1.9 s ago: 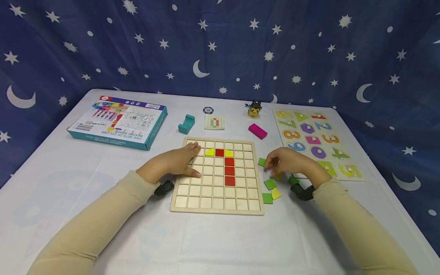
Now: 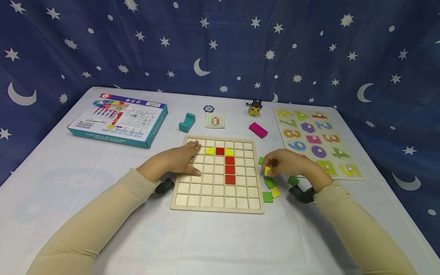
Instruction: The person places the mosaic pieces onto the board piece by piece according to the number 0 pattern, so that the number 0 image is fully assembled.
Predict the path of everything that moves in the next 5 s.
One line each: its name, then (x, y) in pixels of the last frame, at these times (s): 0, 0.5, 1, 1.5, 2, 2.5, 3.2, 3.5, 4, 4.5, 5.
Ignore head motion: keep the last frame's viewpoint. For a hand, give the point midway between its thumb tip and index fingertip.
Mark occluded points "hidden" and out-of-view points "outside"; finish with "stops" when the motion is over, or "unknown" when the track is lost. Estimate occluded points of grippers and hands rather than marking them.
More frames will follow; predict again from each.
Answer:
yellow quarter-circle tile: (267, 171) (257, 175) (246, 180) (232, 188) stops
right hand: (265, 173) (253, 178) (244, 182) (230, 190) (227, 191) (225, 191) (248, 180) (264, 181) (267, 183) (266, 184) (267, 178)

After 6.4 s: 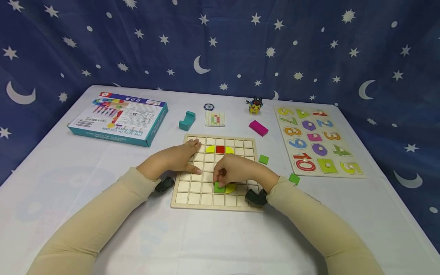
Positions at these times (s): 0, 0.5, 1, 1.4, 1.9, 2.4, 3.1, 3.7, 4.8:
yellow quarter-circle tile: (277, 191) (277, 191) (277, 191) (277, 191) (276, 190) (277, 189) (274, 181) (259, 165) (209, 185)
right hand: (216, 185) (216, 185) (221, 182) (252, 185) (273, 191) (273, 192) (274, 182) (256, 165) (205, 183)

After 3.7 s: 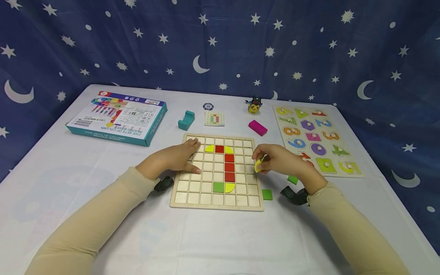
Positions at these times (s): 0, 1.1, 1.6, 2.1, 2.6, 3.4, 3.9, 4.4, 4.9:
yellow quarter-circle tile: (258, 164) (208, 184) stops
green square tile: (267, 195) (267, 195) (267, 195) (267, 195) (267, 195) (266, 190) (268, 181) (258, 168) (223, 159)
right hand: (255, 165) (205, 183) (203, 185) (222, 177) (257, 186) (265, 191) (266, 180) (257, 165) (223, 157)

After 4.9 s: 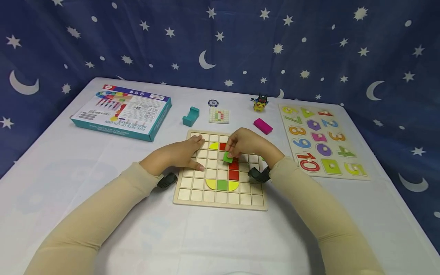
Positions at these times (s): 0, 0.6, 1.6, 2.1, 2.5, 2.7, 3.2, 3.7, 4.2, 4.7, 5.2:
green square tile: (228, 157) (213, 154) stops
green square tile: (268, 158) (268, 158) (268, 158) (267, 158) (267, 158) (267, 158) (259, 153) (225, 157) (212, 162) stops
right hand: (227, 155) (212, 150) (249, 151) (265, 158) (265, 160) (267, 159) (258, 151) (224, 155) (211, 161) (212, 161) (248, 159)

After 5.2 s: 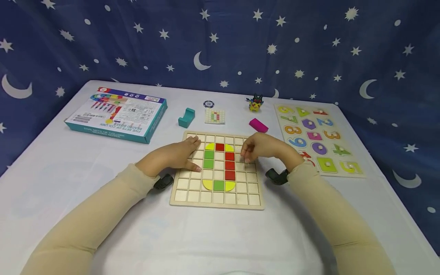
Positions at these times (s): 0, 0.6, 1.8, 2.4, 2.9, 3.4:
green square tile: (294, 177) (294, 177) (274, 175) (242, 162) (208, 171) (207, 173)
right hand: (243, 159) (286, 172) (270, 176) (240, 161) (205, 169) (203, 173)

